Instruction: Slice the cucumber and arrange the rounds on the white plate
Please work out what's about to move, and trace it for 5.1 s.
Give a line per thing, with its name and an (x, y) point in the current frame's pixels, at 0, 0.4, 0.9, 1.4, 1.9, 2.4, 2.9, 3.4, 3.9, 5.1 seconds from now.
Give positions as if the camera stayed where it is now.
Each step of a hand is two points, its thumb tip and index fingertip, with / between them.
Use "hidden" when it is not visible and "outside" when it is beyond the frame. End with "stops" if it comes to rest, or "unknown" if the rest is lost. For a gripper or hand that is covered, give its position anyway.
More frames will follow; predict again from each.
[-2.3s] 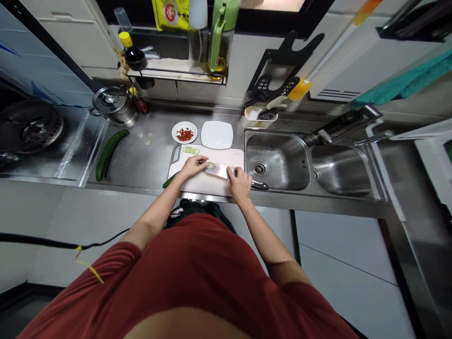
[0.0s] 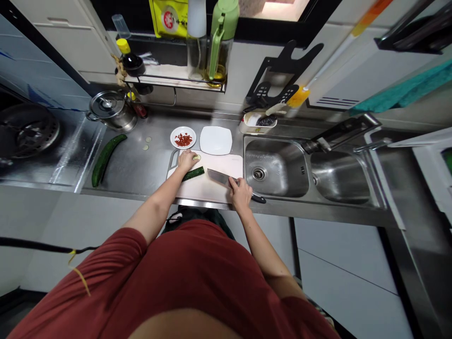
kitchen knife with black handle: (229, 182) (229, 177) (214, 177) (208, 177) stops
left hand: (199, 160)/(198, 157) (192, 158)/(192, 157) (200, 172)/(202, 169) stops
right hand: (233, 189)/(230, 178) (231, 182)/(230, 175) (215, 180)/(215, 180) (210, 182)/(210, 182) (209, 185)/(207, 182) (211, 190)/(208, 184) (209, 185)/(207, 180) (210, 188)/(207, 181) (208, 183)/(206, 178) (210, 189)/(208, 184)

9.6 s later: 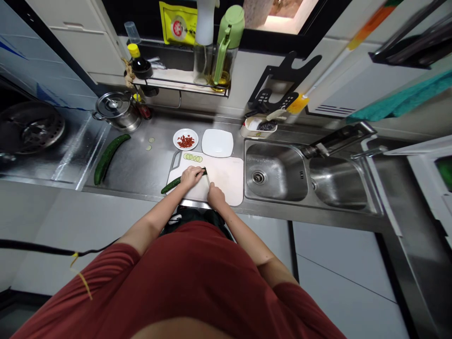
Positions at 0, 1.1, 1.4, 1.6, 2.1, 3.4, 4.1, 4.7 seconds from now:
kitchen knife with black handle: (209, 182) (208, 181) (207, 177) (207, 177) (209, 182) (220, 186) (228, 182) (229, 184)
thin cucumber slice: hidden hidden hidden hidden hidden hidden (211, 173) (204, 161)
left hand: (202, 173)/(205, 172) (202, 173)/(205, 172) (202, 173)/(204, 171) (202, 173)/(205, 172) (202, 173)/(205, 171) (197, 167)/(199, 164) (210, 175)/(209, 171) (203, 161)/(203, 160)
right hand: (212, 193)/(210, 188) (211, 191)/(210, 187) (210, 187)/(208, 184) (211, 187)/(209, 183) (212, 193)/(210, 188) (224, 192)/(220, 186) (230, 186)/(227, 177) (234, 190)/(230, 180)

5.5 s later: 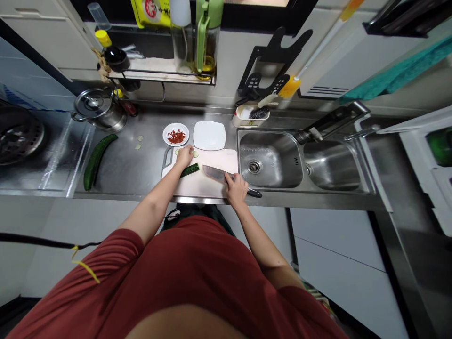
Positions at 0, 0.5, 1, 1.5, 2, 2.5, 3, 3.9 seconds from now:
kitchen knife with black handle: (225, 177) (224, 177) (225, 171) (209, 171) (204, 176) (201, 174) stops
left hand: (191, 154)/(194, 150) (191, 154)/(193, 152) (172, 156)/(173, 153) (194, 168)/(196, 166) stops
right hand: (229, 184)/(226, 174) (229, 184)/(225, 174) (227, 176)/(225, 172) (212, 178)/(211, 176) (206, 181)/(204, 179) stops

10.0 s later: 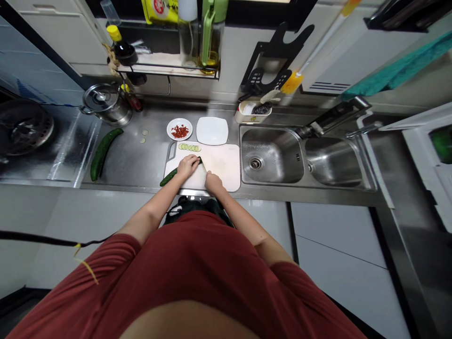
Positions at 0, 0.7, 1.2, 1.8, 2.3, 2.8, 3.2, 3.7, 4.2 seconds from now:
kitchen knife with black handle: (206, 171) (221, 169) (224, 170) (223, 169) (222, 167) (223, 167) (222, 165) (219, 165) (211, 168)
thin cucumber slice: hidden hidden (209, 161) (144, 140) (144, 137) (146, 131) stops
left hand: (199, 162)/(201, 161) (196, 155)/(197, 151) (210, 163)/(210, 159) (145, 141)/(142, 140) (146, 142)/(143, 141) (146, 133)/(143, 133) (140, 132)/(137, 130) (182, 145)/(182, 144) (199, 164)/(201, 159)
right hand: (209, 181)/(208, 177) (225, 176)/(222, 168) (225, 172)/(221, 163) (227, 174)/(223, 165) (227, 173)/(223, 164) (226, 171)/(223, 164) (225, 170)/(223, 164) (219, 168)/(218, 170) (213, 173)/(212, 173)

